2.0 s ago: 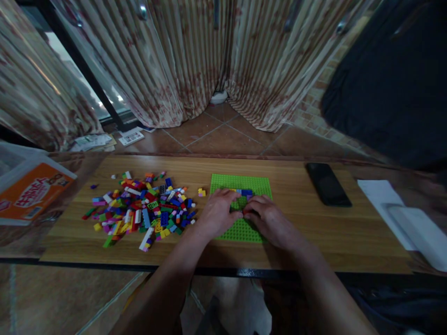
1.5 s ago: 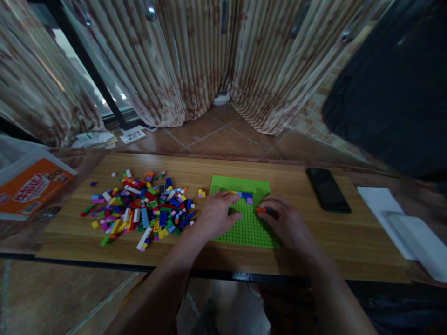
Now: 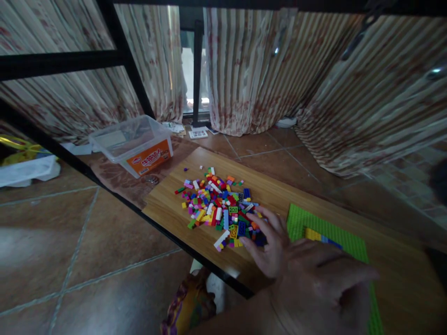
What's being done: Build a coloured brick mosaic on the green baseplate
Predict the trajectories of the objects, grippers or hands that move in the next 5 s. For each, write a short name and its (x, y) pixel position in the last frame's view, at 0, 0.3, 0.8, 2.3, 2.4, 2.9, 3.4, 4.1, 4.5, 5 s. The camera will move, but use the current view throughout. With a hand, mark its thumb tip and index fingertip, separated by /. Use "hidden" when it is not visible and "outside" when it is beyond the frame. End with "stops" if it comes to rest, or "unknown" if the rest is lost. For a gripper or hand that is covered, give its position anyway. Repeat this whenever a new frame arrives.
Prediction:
dark blue brick: hidden hidden hidden hidden hidden (378, 277) (340, 270) (342, 272) (342, 271) (337, 268)
dark green brick: hidden hidden hidden (379, 264) (380, 266) (337, 228) (322, 224) hidden hidden hidden
left hand: (365, 288)/(384, 281) (356, 279)/(373, 277) (333, 247)/(348, 247) (381, 275)/(378, 274) (385, 279)/(378, 276) (349, 240)/(335, 232) (328, 231)/(326, 223) (331, 261)/(322, 249) stops
right hand: (244, 235)/(247, 216) (237, 232)/(237, 220) (313, 238)/(307, 223) (395, 270)/(379, 262) (395, 272)/(381, 265) (380, 280)/(375, 267) (345, 275)/(339, 266) (342, 274)/(338, 269) (339, 275)/(336, 269) (341, 277)/(337, 265)

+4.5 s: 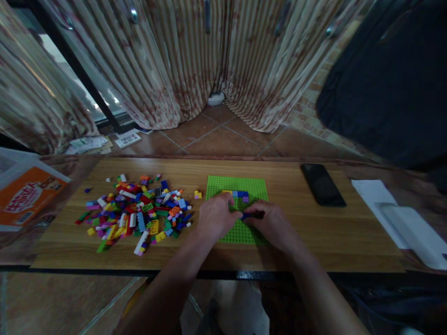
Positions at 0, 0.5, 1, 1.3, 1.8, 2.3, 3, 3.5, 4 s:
left hand: (239, 213)/(233, 207) (239, 211)/(235, 207) (239, 214)/(241, 206) (236, 218)/(241, 214) (240, 218)/(240, 216) (239, 218)/(240, 217) (239, 218)/(240, 216) (242, 217)/(243, 217) (243, 217)/(244, 212)
right hand: (246, 219)/(243, 216) (246, 219)/(244, 212) (253, 211)/(251, 212) (249, 220)/(244, 214) stops

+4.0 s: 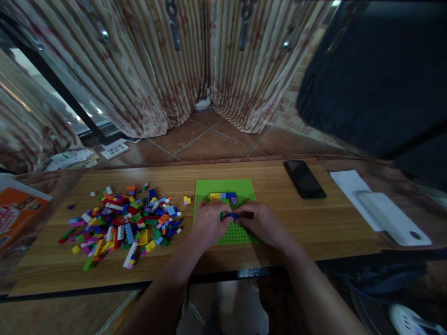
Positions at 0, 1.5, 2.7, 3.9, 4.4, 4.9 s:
dark green brick: hidden (230, 199) (234, 206) (233, 209) stops
left hand: (232, 218)/(233, 214) (235, 204)/(235, 197) (229, 206)/(233, 199) (210, 194)/(212, 188) (207, 193)/(209, 189) (219, 207)/(223, 201)
right hand: (238, 220)/(233, 217) (231, 211)/(229, 196) (235, 212)/(231, 203) (237, 202)/(239, 207) (233, 206)/(238, 210) (233, 206)/(239, 211)

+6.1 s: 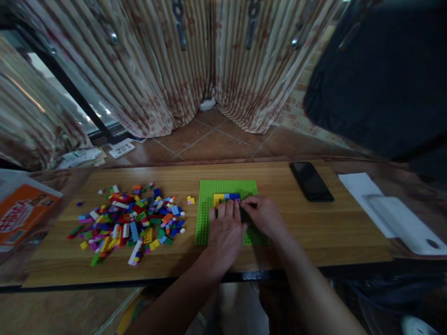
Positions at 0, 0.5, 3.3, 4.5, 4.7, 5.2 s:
left hand: (245, 222)/(238, 202) (247, 223)/(238, 205) (165, 199)/(171, 215) (215, 203)/(217, 197) stops
right hand: (242, 203)/(239, 208) (243, 205)/(243, 208) (158, 214)/(160, 209) (231, 203)/(226, 200) (229, 204)/(224, 200) (231, 195)/(231, 193)

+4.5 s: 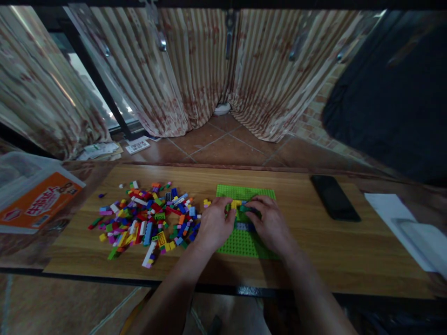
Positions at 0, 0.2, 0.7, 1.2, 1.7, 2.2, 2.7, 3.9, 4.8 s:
left hand: (233, 210)/(234, 203) (233, 210)/(235, 202) (233, 212)/(236, 202) (244, 227)/(239, 207) (246, 227)/(240, 210) (244, 228)/(238, 207) (203, 193)/(204, 186) (121, 191)/(126, 189) (127, 191)/(129, 188)
right hand: (248, 211)/(243, 207) (246, 212)/(241, 207) (249, 203)/(249, 200) (245, 204)/(248, 201) (245, 204)/(246, 203) (267, 195)/(262, 195) (252, 198)/(251, 196) (182, 213)/(183, 204) (173, 200)/(165, 203)

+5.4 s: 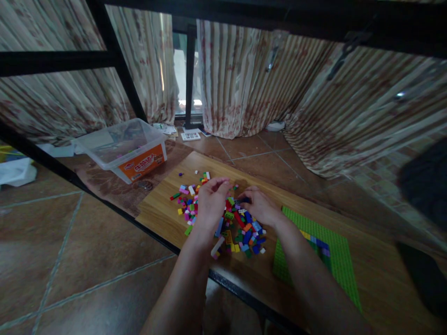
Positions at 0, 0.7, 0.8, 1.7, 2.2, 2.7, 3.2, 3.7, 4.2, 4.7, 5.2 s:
dark blue brick: (242, 199) (245, 199) (247, 198) (303, 228) (333, 244) (331, 243) (328, 244) (326, 244) (324, 244) (328, 246) (334, 248)
left hand: (232, 183)/(233, 181) (243, 183)/(241, 183) (247, 184)/(244, 183) (306, 222)/(306, 219) (310, 240)/(319, 236) (311, 241)/(318, 238) (311, 242)/(317, 237) (311, 243)/(315, 244) (315, 245)/(317, 242) (314, 233)/(316, 235) (275, 194)/(277, 195)
right hand: (242, 204)/(237, 201) (244, 203)/(238, 196) (249, 204)/(242, 197) (351, 244)/(338, 237) (326, 249)/(327, 238) (322, 246)/(326, 236) (320, 246)/(324, 236) (321, 246)/(326, 234) (318, 245)/(324, 236) (324, 241)/(326, 236) (274, 249)/(266, 246)

